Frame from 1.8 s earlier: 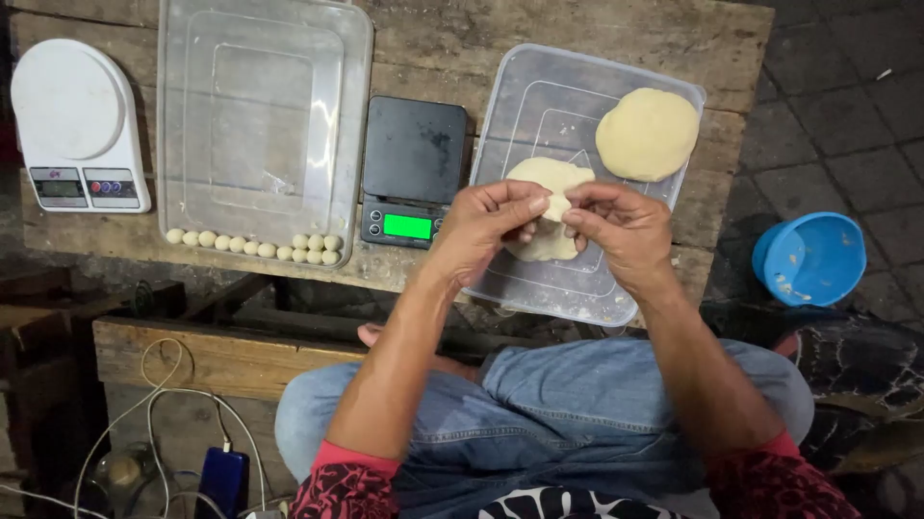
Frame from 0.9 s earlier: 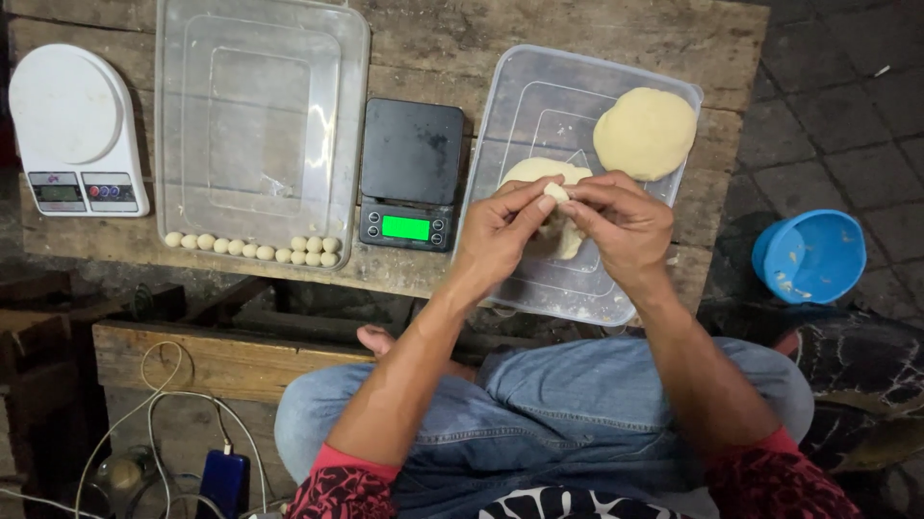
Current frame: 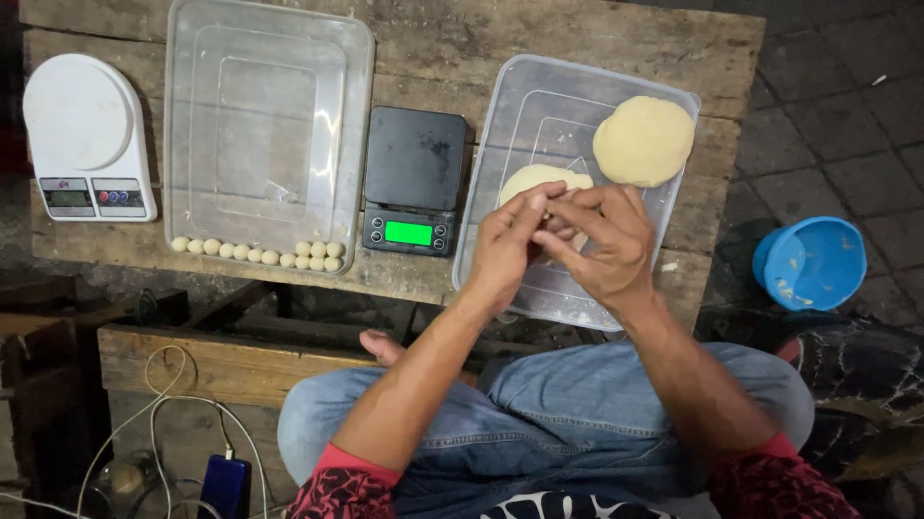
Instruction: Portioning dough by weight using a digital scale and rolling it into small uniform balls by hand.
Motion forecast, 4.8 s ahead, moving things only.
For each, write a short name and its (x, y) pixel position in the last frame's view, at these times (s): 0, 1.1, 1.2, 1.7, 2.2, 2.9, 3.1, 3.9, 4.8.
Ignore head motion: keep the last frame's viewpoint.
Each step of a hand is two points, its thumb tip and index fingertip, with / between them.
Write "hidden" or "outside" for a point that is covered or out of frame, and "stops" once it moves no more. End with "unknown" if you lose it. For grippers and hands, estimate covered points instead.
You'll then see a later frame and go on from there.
small dough ball: (549, 215) hidden hidden hidden hidden hidden hidden (304, 188) (262, 215)
left hand: (539, 200)/(562, 185) (574, 268)/(592, 254) (527, 225)/(577, 185) (586, 265)/(601, 219) (591, 295)/(599, 288) (570, 256)/(589, 216) (566, 248)/(578, 193) (327, 193)/(324, 181) (276, 216)/(275, 206)
right hand: (537, 230)/(548, 203) (556, 246)/(581, 212) (526, 359)/(518, 276) (544, 351)/(579, 252) (595, 234)/(602, 208) (547, 311)/(551, 234) (577, 256)/(595, 172) (638, 199)/(641, 134) outside

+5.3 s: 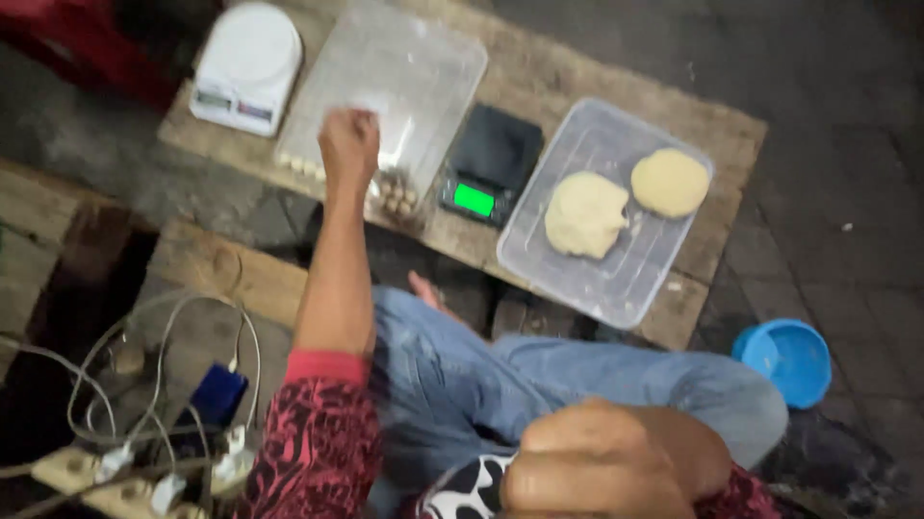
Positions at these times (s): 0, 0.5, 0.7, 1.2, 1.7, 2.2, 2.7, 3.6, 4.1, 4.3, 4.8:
small dough piece: hidden hidden hidden hidden hidden hidden hidden (604, 237) (600, 239) (601, 243) (605, 206)
left hand: (381, 135)/(384, 128) (361, 164)/(366, 154) (378, 171)/(372, 158) (369, 166)/(372, 154) (366, 185)/(385, 181) (365, 185)/(383, 177) (434, 134)/(428, 131) (589, 238)/(597, 211) (593, 232)/(596, 214) (592, 231)/(597, 216) (603, 226)/(593, 185)
right hand: (553, 501)/(544, 509) (544, 440)/(556, 484) (543, 444)/(531, 456) (587, 410)/(551, 445) (547, 424)/(541, 442) (584, 429)/(564, 444) (600, 302)/(603, 291) (593, 241)/(605, 233) (593, 242)/(602, 232) (601, 250)/(611, 240) (645, 226)/(627, 211)

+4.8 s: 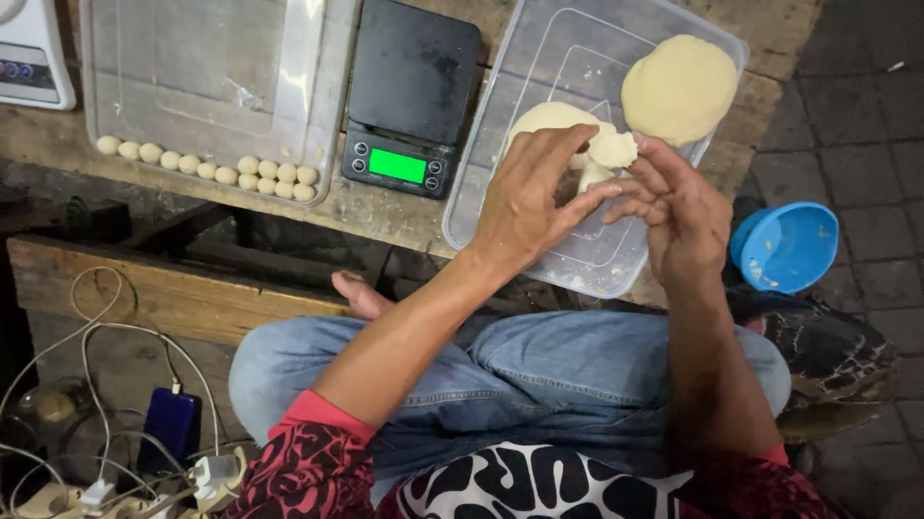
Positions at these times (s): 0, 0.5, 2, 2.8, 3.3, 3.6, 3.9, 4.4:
small dough piece: (612, 148) (472, 65) (417, 74) (432, 76) (569, 159) (568, 161) (552, 156) (500, 108)
left hand: (609, 191)/(593, 128) (479, 88)/(464, 60) (395, 61)/(379, 32) (430, 88)/(425, 67) (564, 174)/(570, 152) (569, 176)/(572, 156) (562, 166)/(555, 150) (513, 121)/(512, 102)
right hand: (678, 183)/(648, 138) (690, 153)/(678, 117) (641, 144)/(632, 134) (606, 154)/(605, 133) (573, 173)/(591, 137) (579, 168)/(587, 151) (570, 173)/(578, 163) (613, 169)/(621, 158)

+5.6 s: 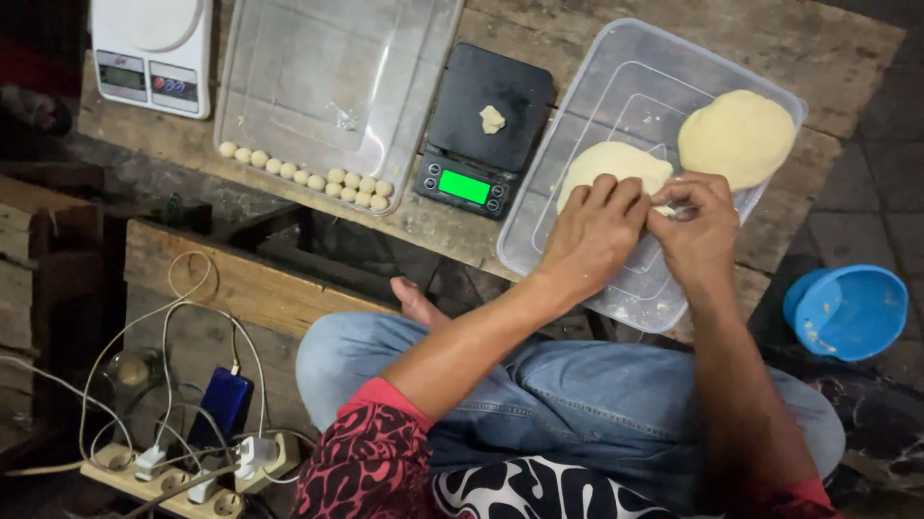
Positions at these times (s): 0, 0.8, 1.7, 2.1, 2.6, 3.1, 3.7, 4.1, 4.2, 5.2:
small dough piece: (492, 120) (497, 116) (645, 191) (659, 189) (655, 178) (654, 176) (654, 192) (660, 259) (661, 270) hidden
left hand: (640, 217)/(644, 205) (507, 122)/(491, 98) (650, 184)/(645, 178) (646, 197)/(647, 180) (650, 194)/(647, 165) (652, 183)/(644, 172) (664, 181)/(662, 161) (665, 232)/(676, 248) (667, 219)/(692, 228) (655, 263)/(674, 243)
right hand: (645, 208)/(658, 199) (670, 188)/(674, 179) (652, 203)/(666, 178) (669, 197)/(684, 182) (657, 195)/(674, 174) (651, 189)/(669, 171) (651, 199)/(666, 189) (711, 277)/(741, 166) (694, 297)/(725, 185) (668, 272)/(714, 235)

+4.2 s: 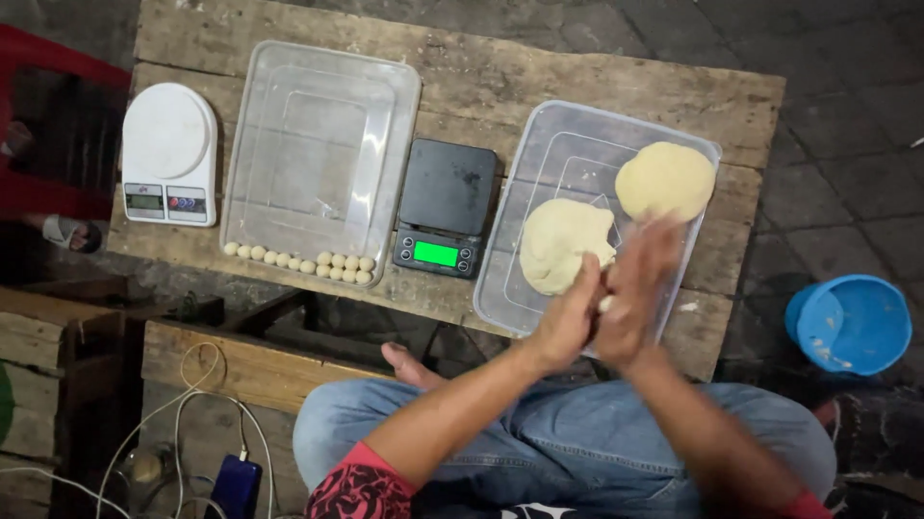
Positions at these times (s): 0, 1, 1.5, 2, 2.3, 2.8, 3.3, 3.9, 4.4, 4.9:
left hand: (599, 259)/(636, 266) (611, 300)/(629, 282) (604, 270)/(650, 241) (627, 283)/(651, 279) (582, 274)/(621, 249) (514, 376)/(538, 351) (552, 403)/(588, 388) (617, 485)/(686, 448) (550, 446)/(590, 413) outside/(640, 504)
right hand: (619, 316)/(624, 223) (622, 306)/(641, 266) (566, 361)/(592, 284) (614, 296)/(648, 260) (553, 382)/(562, 309) (512, 497)/(503, 413) outside outside outside outside

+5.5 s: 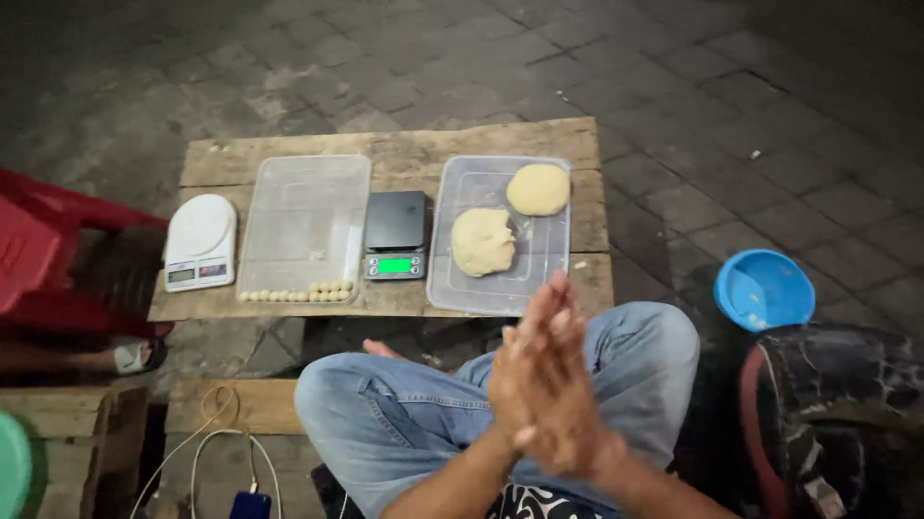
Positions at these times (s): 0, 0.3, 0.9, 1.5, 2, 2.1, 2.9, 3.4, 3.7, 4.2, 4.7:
left hand: (522, 350)/(561, 329) (549, 375)/(561, 387) (425, 338)/(443, 280) (487, 378)/(478, 338) (519, 347)/(518, 309) (478, 309)/(509, 309) (462, 325)/(479, 263) (450, 311)/(481, 250) (531, 335)/(518, 288) (491, 300)/(527, 269) (439, 314)/(464, 254)
right hand: (527, 419)/(517, 340) (535, 373)/(543, 289) (410, 400)/(404, 323) (461, 364)/(455, 294) (495, 371)/(493, 297) (471, 410)/(464, 335) (431, 358)/(435, 283) (446, 375)/(446, 292) (485, 355)/(492, 269) (480, 373)/(490, 292) (418, 366)/(422, 277)

